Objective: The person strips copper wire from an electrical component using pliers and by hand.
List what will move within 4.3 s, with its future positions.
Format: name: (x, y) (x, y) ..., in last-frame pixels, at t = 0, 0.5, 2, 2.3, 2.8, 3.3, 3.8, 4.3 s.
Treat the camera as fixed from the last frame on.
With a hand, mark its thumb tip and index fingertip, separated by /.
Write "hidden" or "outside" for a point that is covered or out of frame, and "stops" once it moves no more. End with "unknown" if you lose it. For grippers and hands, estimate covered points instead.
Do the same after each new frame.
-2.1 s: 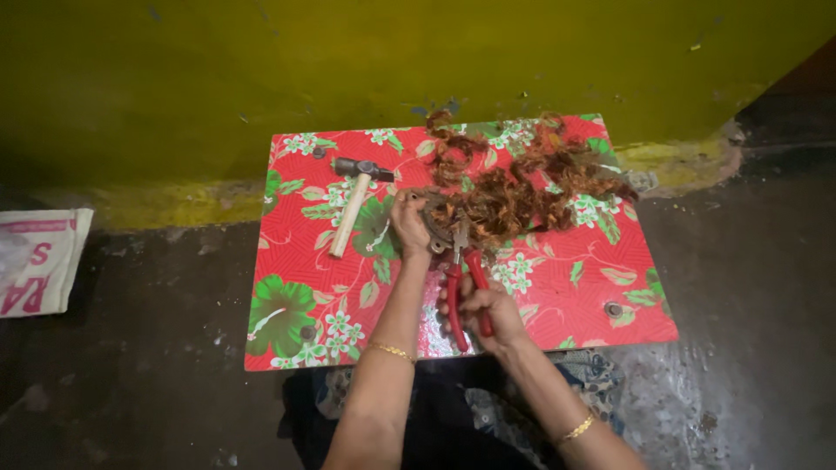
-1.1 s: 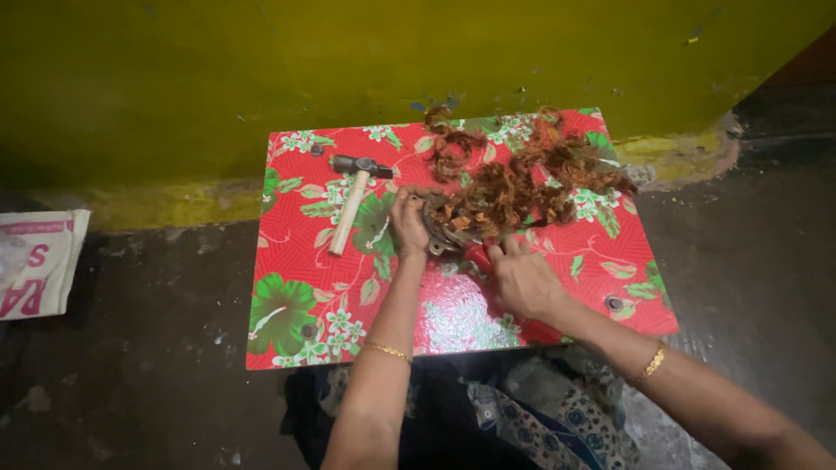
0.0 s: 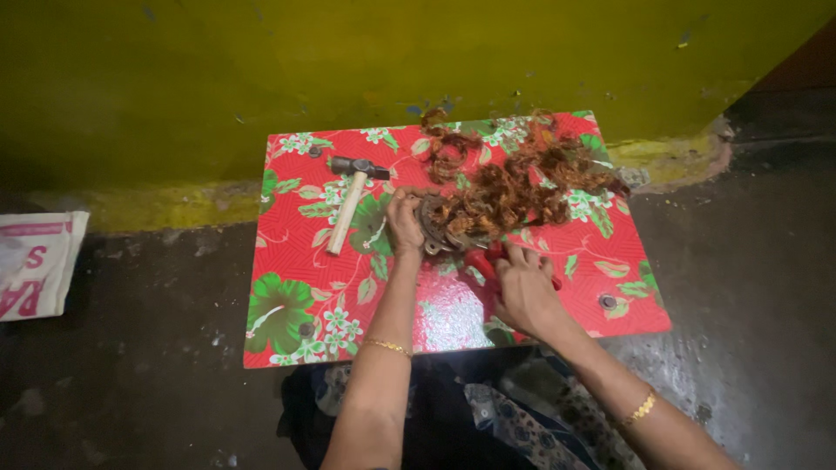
red-handled pliers: (494, 262) (487, 256) (553, 209) (512, 220) (516, 229) (559, 271) stops
round metal motor part with copper windings: (441, 222) (441, 222) (445, 227) (452, 228) (475, 242) (482, 241) (474, 238) (475, 230)
left hand: (413, 199)/(419, 193) (412, 201)/(420, 194) (409, 200)/(415, 197) (423, 192)/(433, 186) (459, 234)/(463, 207) (485, 235)/(470, 201) (500, 264)/(468, 214) (488, 223)/(472, 197)
right hand: (496, 293)/(500, 263) (490, 289)/(498, 263) (548, 244)/(524, 232) (505, 241)/(483, 231) (505, 260)/(513, 257) (477, 236)/(478, 241) (481, 208)/(470, 215) (502, 188)/(490, 198)

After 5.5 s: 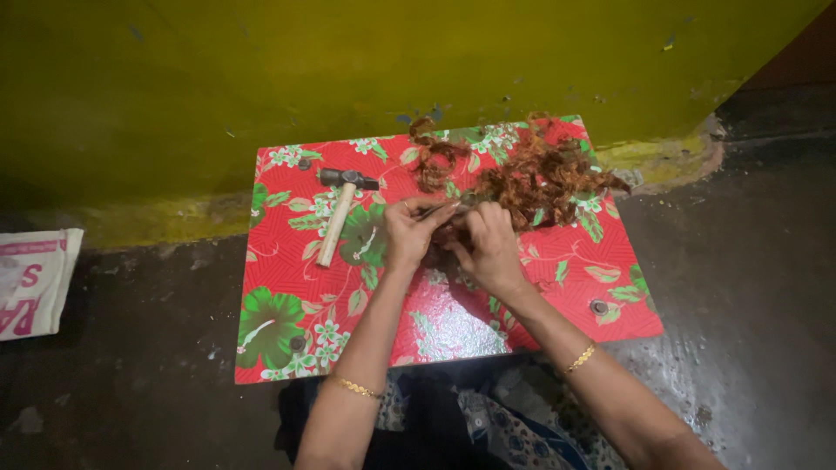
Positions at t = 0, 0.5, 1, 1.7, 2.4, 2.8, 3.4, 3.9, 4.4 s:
red-handled pliers: (514, 280) (514, 280) (514, 280) (514, 280) (514, 280) (509, 246) (517, 266) (498, 278) (480, 272)
round metal motor part with copper windings: (448, 232) (447, 232) (452, 234) (450, 231) (446, 231) (450, 226) (440, 220) (435, 214) (434, 216)
left hand: (447, 210)/(442, 205) (447, 210)/(440, 209) (452, 213)/(442, 212) (445, 211)/(436, 209) (446, 210)/(428, 196) (455, 207)/(436, 191) (444, 201)/(434, 195) (447, 190)/(434, 180) (451, 190)/(433, 188)
right hand: (451, 245)/(464, 225) (461, 254)/(461, 227) (461, 257)/(461, 245) (485, 234)/(480, 237) (454, 228)/(455, 230) (483, 240)/(495, 229) (512, 290)/(516, 284) (516, 308)/(484, 288) (503, 301)/(477, 279)

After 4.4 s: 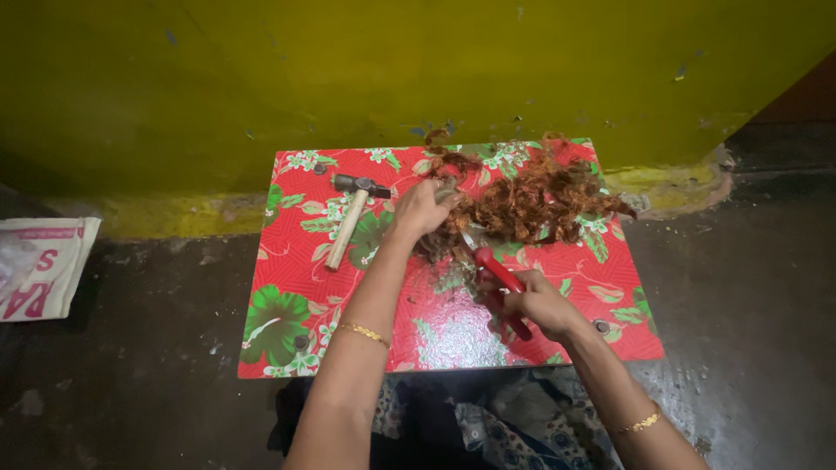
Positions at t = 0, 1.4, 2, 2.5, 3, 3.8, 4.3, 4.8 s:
red-handled pliers: (495, 270) (486, 256) (484, 258) (493, 259) (488, 258) (485, 256) (483, 261) (492, 268)
right hand: (507, 309)/(482, 287) (475, 281)/(484, 269) (472, 284)/(481, 278) (508, 283)/(506, 278) (501, 293)/(482, 280) (469, 269)/(485, 278) (471, 292)/(482, 278) (507, 282)/(484, 282)

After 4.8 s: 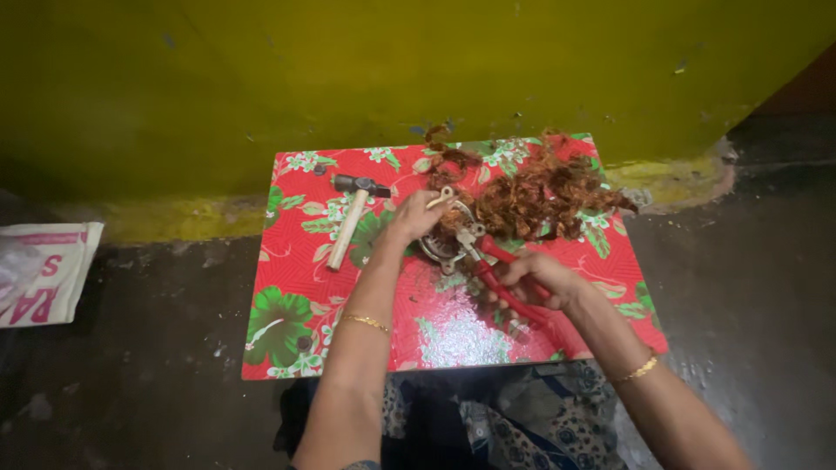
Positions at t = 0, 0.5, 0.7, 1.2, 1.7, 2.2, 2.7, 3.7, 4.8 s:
red-handled pliers: (492, 266) (497, 269) (500, 273) (498, 272) (498, 266) (500, 263) (505, 257) (509, 278) (497, 271)
right hand: (507, 281)/(485, 280) (504, 296)/(501, 293) (507, 306)/(493, 299) (505, 299)/(495, 294) (487, 275)/(502, 266) (504, 282)/(522, 257) (517, 285)/(512, 261) (523, 306)/(519, 298) (503, 288)/(513, 290)

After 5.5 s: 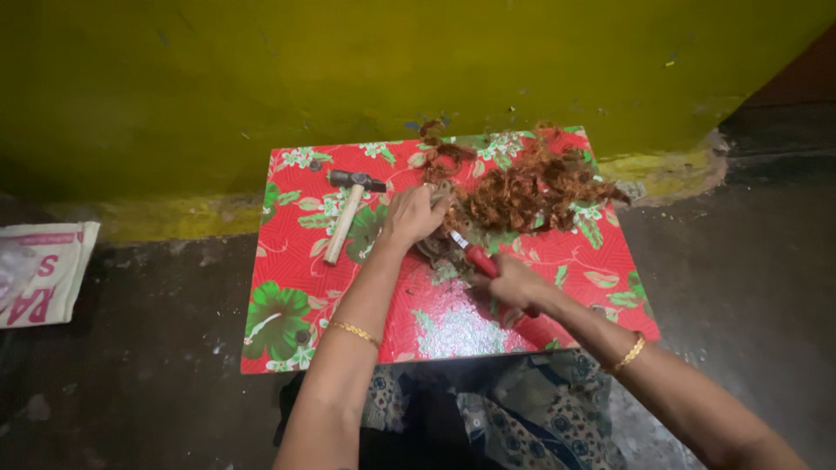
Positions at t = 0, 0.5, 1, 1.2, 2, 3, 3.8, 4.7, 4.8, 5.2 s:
red-handled pliers: (482, 261) (474, 268) (454, 271) (466, 276) (488, 268) (485, 262) (491, 270) (484, 271) (485, 273) (519, 257)
right hand: (468, 279)/(484, 277) (470, 300)/(462, 291) (442, 291)/(439, 286) (469, 313)/(456, 293) (500, 293)/(497, 291) (494, 286)/(494, 282) (474, 301)/(480, 296) (485, 306)/(470, 297) (489, 313)/(488, 279) (533, 275)/(531, 263)

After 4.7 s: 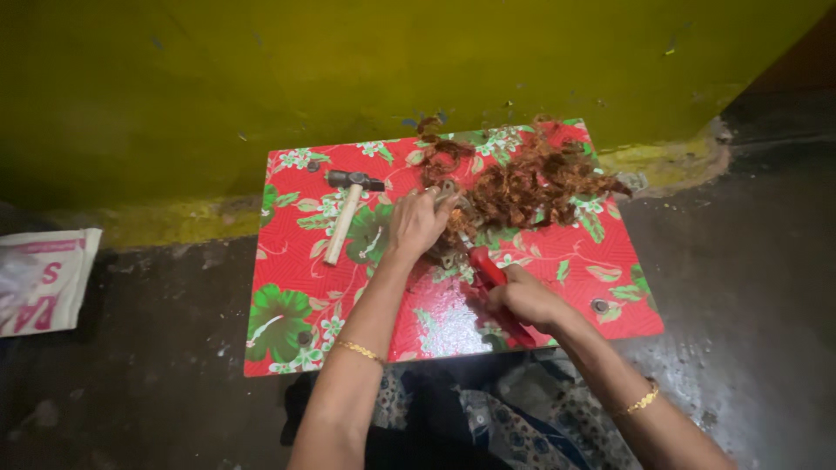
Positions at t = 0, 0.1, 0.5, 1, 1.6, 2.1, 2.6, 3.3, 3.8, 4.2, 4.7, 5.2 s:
red-handled pliers: (487, 270) (488, 272) (522, 255) (511, 218) (501, 237) (519, 244) (511, 221) (509, 266) (505, 263) stops
left hand: (455, 197)/(441, 196) (453, 195)/(438, 195) (438, 193)/(433, 205) (433, 196)/(429, 209) (432, 198)/(430, 209) (435, 200)/(432, 208) (444, 204)/(439, 209) (450, 203)/(438, 212) (444, 196)/(439, 210) (446, 200)/(438, 210) (448, 203)/(441, 214) (452, 211)/(447, 212)
right hand: (488, 305)/(473, 297) (493, 312)/(490, 278) (536, 273)/(534, 261) (531, 247)/(517, 202) (511, 270)/(493, 257) (537, 269)/(532, 246) (525, 242)/(520, 209) (523, 305)/(512, 300) (518, 297)/(504, 292) (516, 296)/(502, 288) (511, 295)/(494, 280) (490, 286)/(513, 268)

